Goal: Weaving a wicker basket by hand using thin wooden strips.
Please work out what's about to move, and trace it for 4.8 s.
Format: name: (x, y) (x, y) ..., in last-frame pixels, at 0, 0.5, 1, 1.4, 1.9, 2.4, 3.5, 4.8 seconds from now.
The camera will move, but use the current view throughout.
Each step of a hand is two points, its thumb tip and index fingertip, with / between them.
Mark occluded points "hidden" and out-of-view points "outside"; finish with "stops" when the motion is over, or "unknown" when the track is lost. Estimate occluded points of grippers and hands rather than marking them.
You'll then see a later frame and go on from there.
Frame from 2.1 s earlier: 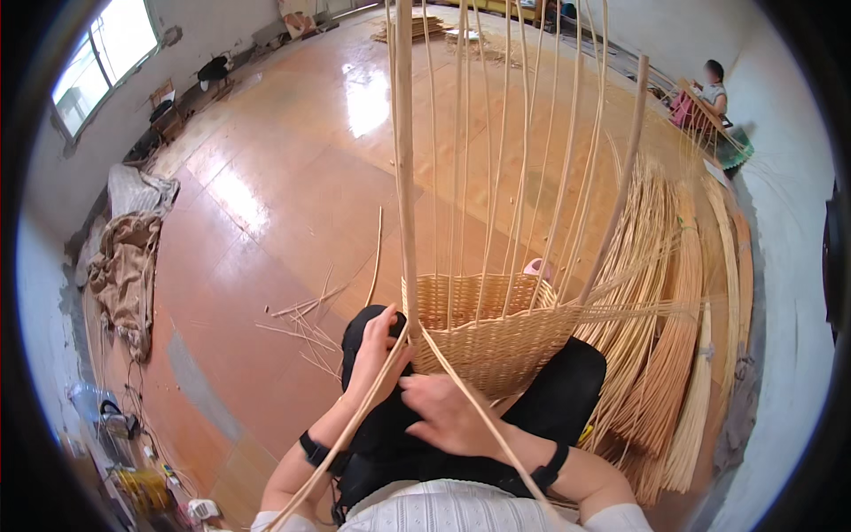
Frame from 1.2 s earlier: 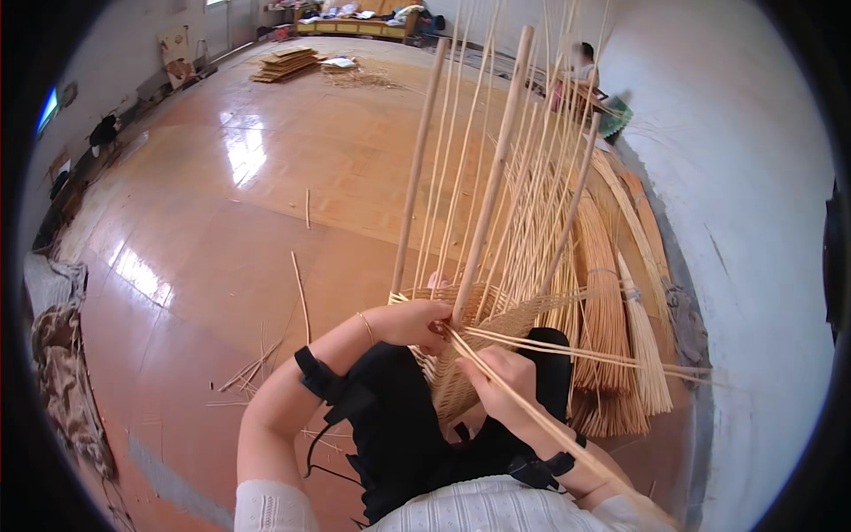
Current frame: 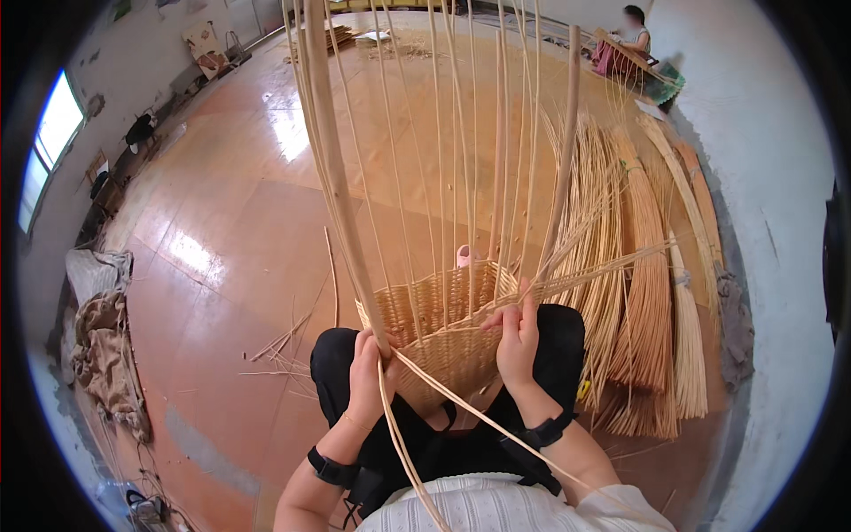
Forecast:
partly woven wicker basket: (443, 332) (461, 319) (463, 310) (465, 306) (471, 302) (471, 304) (461, 315) (447, 319)
left hand: (403, 356)/(396, 347) (458, 316)/(459, 310) (457, 326)/(447, 306) (577, 285)/(574, 276) (581, 277)/(580, 278) (520, 284)/(527, 283) (494, 380)/(499, 376) (442, 372)/(449, 362)
right hand: (508, 306)/(521, 276) (493, 281)/(498, 248) (544, 291)/(541, 277) (556, 295)/(545, 288) (559, 293)/(553, 282) (568, 284)/(556, 283) (560, 282)/(552, 282) (497, 312)/(502, 296)

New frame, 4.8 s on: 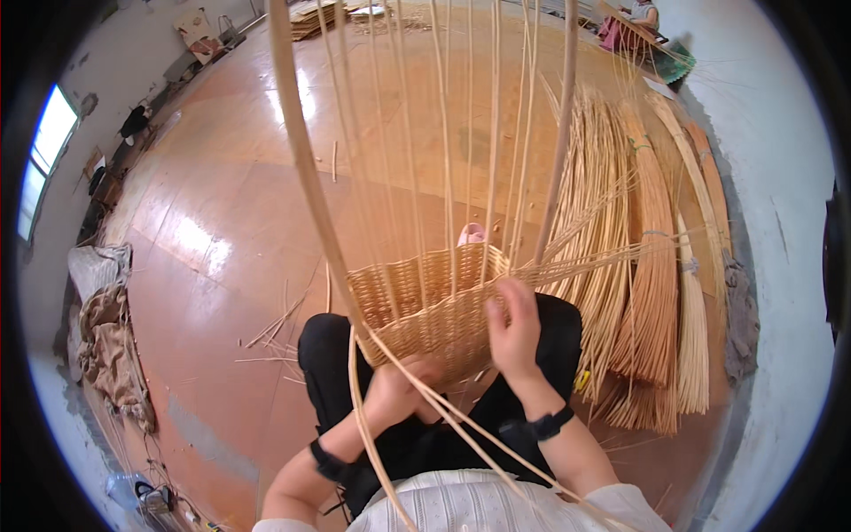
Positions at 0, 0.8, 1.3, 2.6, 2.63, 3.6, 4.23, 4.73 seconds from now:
partly woven wicker basket: (428, 313) (394, 331) (397, 352) (414, 337) (412, 337) (448, 318) (434, 326) (437, 317)
left hand: (424, 369)/(431, 358) (450, 485)/(458, 477) (322, 354)/(308, 331) (380, 315)/(388, 293) (381, 314)/(389, 294) (396, 347)/(386, 333) (411, 321)/(401, 335) (414, 340)/(408, 328)
right hand: (483, 305)/(490, 289) (417, 365)/(425, 321) (408, 401)/(399, 378) (382, 326)/(390, 297) (387, 324)/(396, 294) (436, 324)/(435, 322) (465, 283)/(484, 241) (492, 286)/(517, 262)

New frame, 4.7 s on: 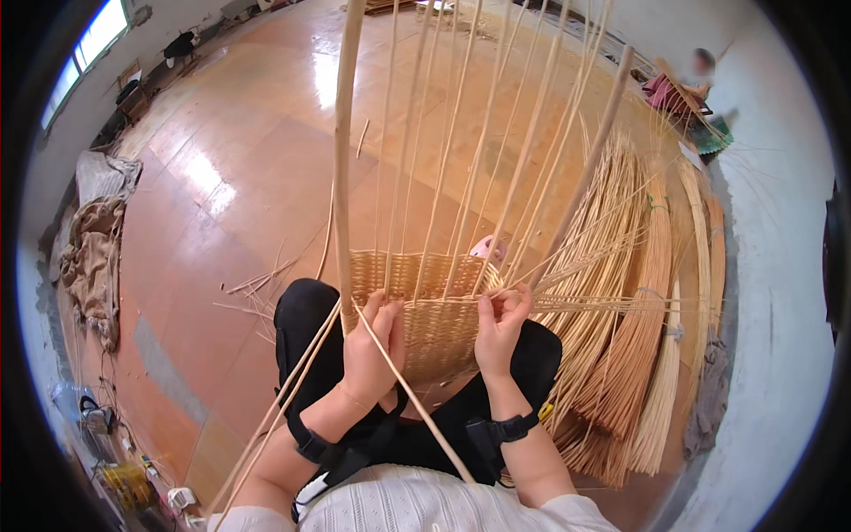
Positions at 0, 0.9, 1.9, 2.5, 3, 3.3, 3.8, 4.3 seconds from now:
left hand: (401, 328)/(398, 315) (442, 284)/(436, 266) (344, 334)/(339, 323) (357, 310)/(345, 286) (363, 314)/(360, 299) (371, 314)/(363, 305) (380, 334)/(377, 328) (440, 304)/(428, 313)
right hand: (487, 297)/(515, 281) (535, 282)/(551, 267) (437, 345)/(439, 341) (357, 360)/(355, 343) (438, 318)/(437, 320) (403, 235)/(416, 186) (476, 310)/(493, 283) (488, 259)/(499, 230)

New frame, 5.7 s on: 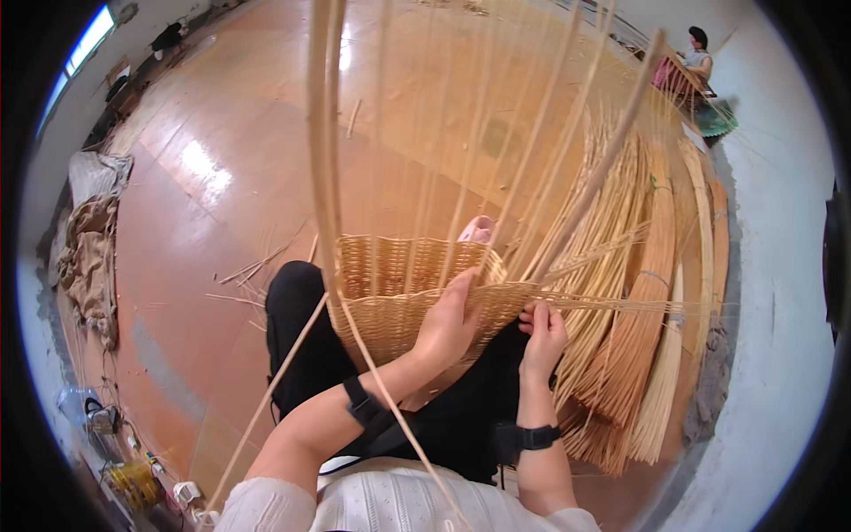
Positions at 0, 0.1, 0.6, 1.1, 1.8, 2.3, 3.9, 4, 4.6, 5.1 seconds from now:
partly woven wicker basket: (419, 301) (425, 300) (401, 302) (396, 301) (419, 309) (421, 302) (417, 294) (419, 296) (402, 301) (390, 298)
left hand: (475, 294)/(474, 279) (437, 335)/(446, 322) (334, 317)/(327, 304) (338, 325)/(336, 306) (383, 302)/(376, 303) (450, 295)/(451, 292) (357, 274)/(345, 248) (357, 273)/(345, 246) (358, 274)/(360, 271) (345, 280)/(337, 276)
right hand: (543, 303)/(531, 305) (499, 311)/(496, 310) (321, 352)/(325, 325) (428, 300)/(430, 305) (426, 239)/(440, 201) (493, 286)/(498, 272) (347, 294)/(351, 318) (386, 273)/(376, 307) (387, 188)/(395, 151) (478, 299)/(459, 292)

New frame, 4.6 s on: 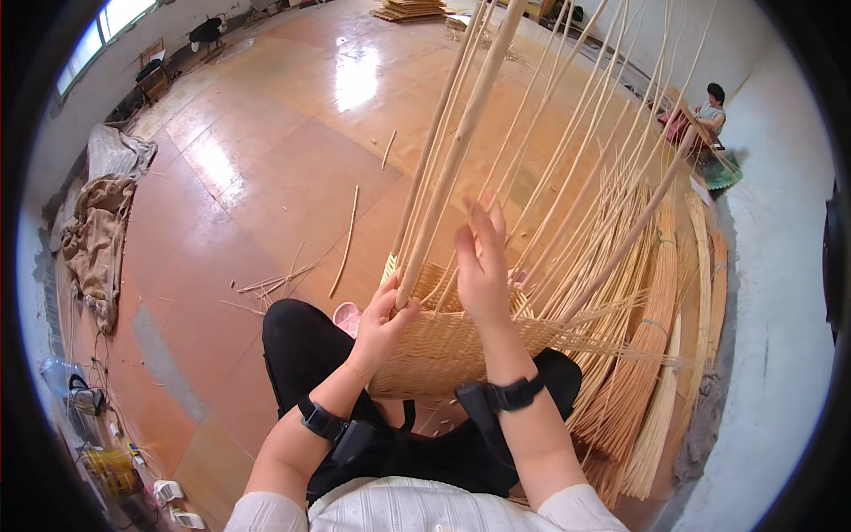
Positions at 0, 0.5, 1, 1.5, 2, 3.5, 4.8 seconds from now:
partly woven wicker basket: (452, 335) (442, 332) (454, 322) (454, 319) (443, 313) (500, 325) (477, 324)
left hand: (415, 309)/(413, 306) (402, 313)/(392, 309) (354, 324)/(339, 305) (440, 336)/(426, 327) (439, 318)/(424, 324) (503, 375)/(512, 365) (481, 356)/(488, 348)
right hand: (463, 238)/(474, 207) (517, 337)/(501, 330) (491, 361)/(472, 354) (494, 356)/(492, 349) (496, 310)/(515, 283) (525, 377)/(517, 373) (549, 363)/(544, 362)

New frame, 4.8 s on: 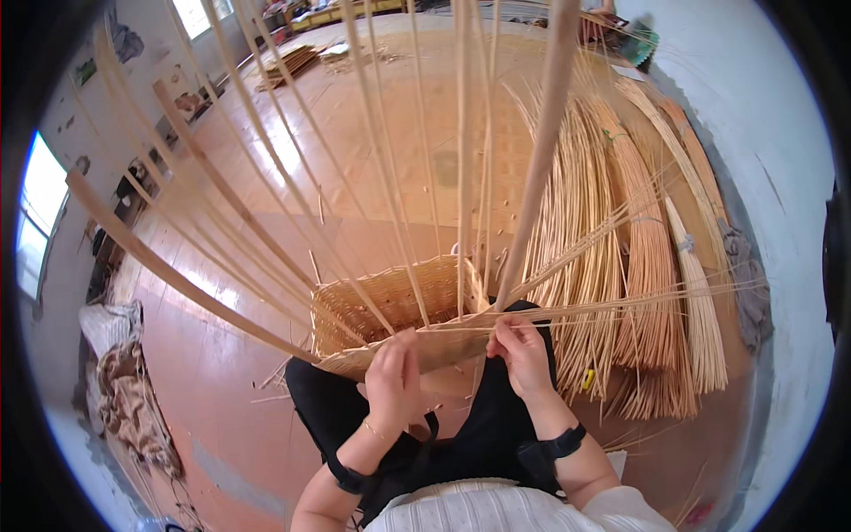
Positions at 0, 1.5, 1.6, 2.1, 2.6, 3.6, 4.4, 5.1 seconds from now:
partly woven wicker basket: (402, 326) (424, 326) (442, 324) (389, 321) (416, 315) (364, 410) (421, 355) (397, 330)
yellow tape measure: (588, 379) (588, 379) (588, 379) (588, 374) (591, 387) (680, 10) (686, 15) (599, 339)
left hand: (419, 352)/(421, 342) (400, 335)/(425, 325) (360, 346)/(375, 332) (244, 317)/(253, 312) (277, 326)/(281, 320) (82, 148)/(94, 139) (90, 152)/(102, 148) (334, 346)/(334, 338)
right hand: (498, 326)/(494, 327) (434, 268)/(452, 312) (440, 272)/(445, 312) (581, 380)/(583, 378) (583, 384)/(586, 383) (649, 4)/outside (630, 5)/(646, 13) (582, 343)/(587, 337)

